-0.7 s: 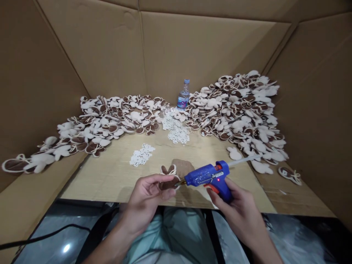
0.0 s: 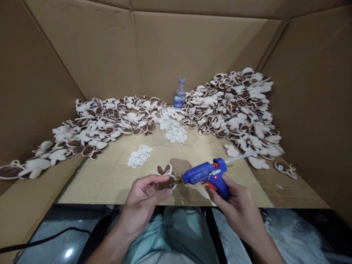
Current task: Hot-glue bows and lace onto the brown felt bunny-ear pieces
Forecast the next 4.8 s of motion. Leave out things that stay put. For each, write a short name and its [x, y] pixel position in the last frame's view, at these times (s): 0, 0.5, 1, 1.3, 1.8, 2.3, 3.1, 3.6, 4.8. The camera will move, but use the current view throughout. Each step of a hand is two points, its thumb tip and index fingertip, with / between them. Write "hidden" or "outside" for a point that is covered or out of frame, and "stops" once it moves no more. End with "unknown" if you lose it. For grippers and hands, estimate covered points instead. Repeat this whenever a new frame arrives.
blue hot glue gun: [208, 172] [210, 169] [209, 170] [203, 172] [200, 177] stops
brown felt bunny piece with bow: [166, 178] [165, 178] [139, 159] [124, 154] [110, 155] [113, 156] [119, 162] [123, 165] [124, 172]
small white lace tag: hidden hidden hidden hidden hidden [143, 155] [135, 175] [130, 177] [131, 181]
left hand: [172, 190]/[167, 179] [171, 189]/[166, 178] [146, 167]/[141, 159] [133, 162]/[129, 155] [118, 161]/[117, 154] [121, 163]/[121, 156] [129, 176]/[128, 165] [132, 178]/[132, 171] [131, 184]/[130, 183]
right hand: [207, 187]/[208, 190] [210, 183]/[210, 186] [208, 176]/[214, 177] [205, 176]/[212, 177] [150, 157]/[144, 157] [149, 158]/[144, 157] [142, 176]/[136, 175] [142, 179]/[133, 180] [137, 183]/[137, 184]

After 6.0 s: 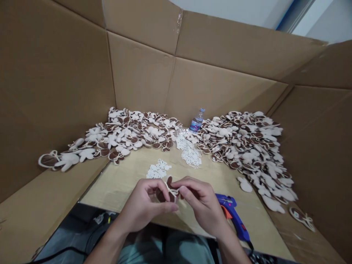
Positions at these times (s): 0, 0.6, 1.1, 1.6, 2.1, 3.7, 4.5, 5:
blue hot glue gun: [225, 202] [225, 202] [225, 202] [225, 202] [225, 202] [229, 198] [240, 193] [238, 194]
brown felt bunny piece with bow: [169, 191] [176, 198] [174, 198] [178, 203] [179, 213] hidden hidden hidden
brown felt bunny piece with bow: hidden hidden hidden hidden hidden hidden [138, 147] [183, 184]
brown felt bunny piece with bow: hidden hidden hidden hidden hidden [147, 140] [157, 156] [157, 156]
small white lace tag: [176, 203] [175, 210] [174, 206] [177, 215] [181, 222] hidden hidden hidden
left hand: [178, 211]/[170, 203] [178, 203]/[174, 205] [180, 213]/[172, 203] [179, 218]/[178, 213] [163, 189]/[163, 189] [152, 138]/[149, 137] [148, 147]/[145, 140] [187, 187]/[180, 188]
right hand: [178, 187]/[170, 187] [182, 190]/[176, 198] [185, 189]/[176, 197] [186, 193]/[180, 205] [186, 187]/[184, 204] [233, 211]/[228, 208] [243, 208]/[240, 205] [238, 212]/[236, 203]

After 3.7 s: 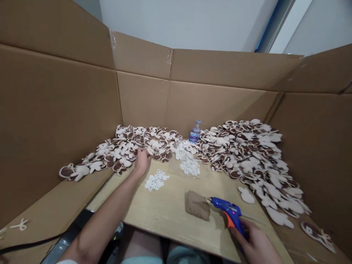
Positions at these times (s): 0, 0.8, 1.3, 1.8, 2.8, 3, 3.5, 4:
blue hot glue gun: [228, 209] [236, 203] [231, 202] [223, 209] [236, 223] [239, 222] [231, 214] [227, 212]
brown felt bunny piece with bow: hidden [139, 158] [174, 190] [182, 199] [216, 236] [218, 235] [195, 207] [190, 204]
brown felt bunny piece with bow: [149, 152] [156, 166] stops
left hand: [152, 150]/[150, 149] [147, 158]/[145, 152] [177, 193]/[171, 195] [183, 205]/[181, 203] [216, 242]/[211, 235] [218, 240]/[216, 232] [203, 225]/[198, 210] [197, 220]/[192, 206]
right hand: [231, 223]/[228, 221] [236, 217]/[238, 215] [228, 220]/[231, 213] [222, 230]/[227, 221] [222, 243]/[222, 233] [222, 240]/[223, 232] [226, 234]/[226, 224] [225, 230]/[227, 221]

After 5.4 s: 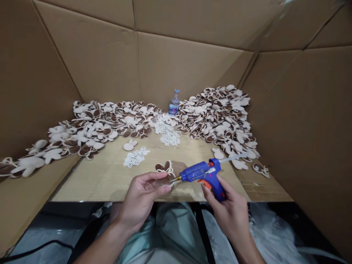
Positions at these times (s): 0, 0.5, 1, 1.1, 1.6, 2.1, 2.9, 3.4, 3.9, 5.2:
blue hot glue gun: [203, 172] [205, 171] [207, 164] [206, 167] [204, 171] [200, 171] stops
brown felt bunny piece with bow: [166, 173] [165, 173] [160, 170] [155, 166] [127, 154] [114, 155] [120, 156] [127, 159] [128, 161] [133, 164]
small white lace tag: hidden hidden hidden hidden hidden hidden [143, 162] [147, 166] [138, 171] [139, 171]
left hand: [172, 187]/[166, 175] [172, 185]/[166, 174] [166, 181]/[160, 171] [161, 177]/[155, 167] [135, 164]/[128, 155] [124, 162]/[120, 153] [128, 163]/[125, 155] [133, 167]/[131, 158] [138, 172]/[133, 162] [136, 174]/[132, 172]
right hand: [204, 186]/[207, 176] [205, 186]/[209, 175] [208, 177]/[210, 172] [207, 176]/[209, 174] [202, 178]/[212, 174] [150, 155]/[148, 156] [146, 162]/[144, 161] [148, 166]/[150, 162] [141, 173]/[140, 171] [138, 176]/[147, 164]

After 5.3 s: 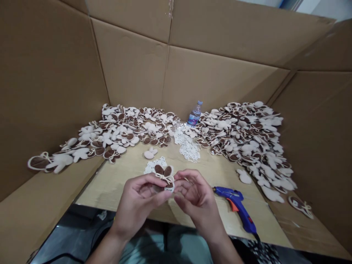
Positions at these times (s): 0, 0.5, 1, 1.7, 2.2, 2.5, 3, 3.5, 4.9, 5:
blue hot glue gun: [231, 196] [231, 196] [231, 196] [231, 196] [231, 196] [231, 196] [231, 195] [243, 188] [230, 196] [230, 196]
brown felt bunny piece with bow: [165, 178] [172, 189] [177, 194] [221, 163] hidden hidden hidden hidden hidden hidden
brown felt bunny piece with bow: [150, 153] [150, 153] [150, 153] [150, 153] [150, 153] [150, 153] [152, 152] [175, 165] [198, 192] [198, 192]
small white lace tag: [170, 189] [175, 200] [178, 203] hidden hidden hidden hidden hidden hidden hidden
left hand: [170, 193]/[164, 189] [178, 201]/[175, 195] [177, 199]/[180, 195] [163, 179]/[164, 183] [175, 180]/[171, 170] [163, 171]/[160, 162] [154, 155]/[151, 151] [174, 169]/[169, 163] [195, 195]/[186, 197] [195, 195]/[185, 197]
right hand: [174, 197]/[180, 176] [187, 197]/[172, 187] [189, 191]/[178, 190] [231, 176]/[224, 169] [268, 183]/[259, 172] [251, 183]/[247, 177] [236, 209]/[233, 205] [243, 201]/[238, 199] [227, 212]/[226, 206] [228, 213]/[226, 205]

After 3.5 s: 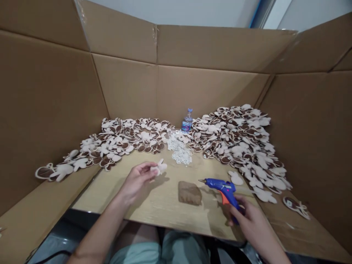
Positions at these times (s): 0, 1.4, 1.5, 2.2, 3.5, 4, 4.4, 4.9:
blue hot glue gun: [223, 188] [208, 195] [209, 195] [211, 195] [219, 198] [222, 201] stops
brown felt bunny piece with bow: [159, 169] [174, 190] [174, 191] [174, 191] [139, 166] [133, 169] [132, 170] [150, 185]
small white lace tag: hidden hidden hidden hidden hidden hidden [158, 173] [174, 184]
left hand: [159, 173]/[156, 167] [174, 194]/[168, 198] [174, 195]/[167, 198] [173, 196]/[167, 197] [142, 169]/[137, 170] [136, 169]/[131, 169] [137, 170]/[131, 172] [155, 185]/[149, 185]
right hand: [226, 201]/[225, 200] [208, 212]/[209, 207] [209, 212]/[210, 206] [212, 211]/[213, 203] [219, 209]/[229, 210] [167, 183]/[162, 181] [161, 174]/[158, 177] [174, 185]/[174, 184]

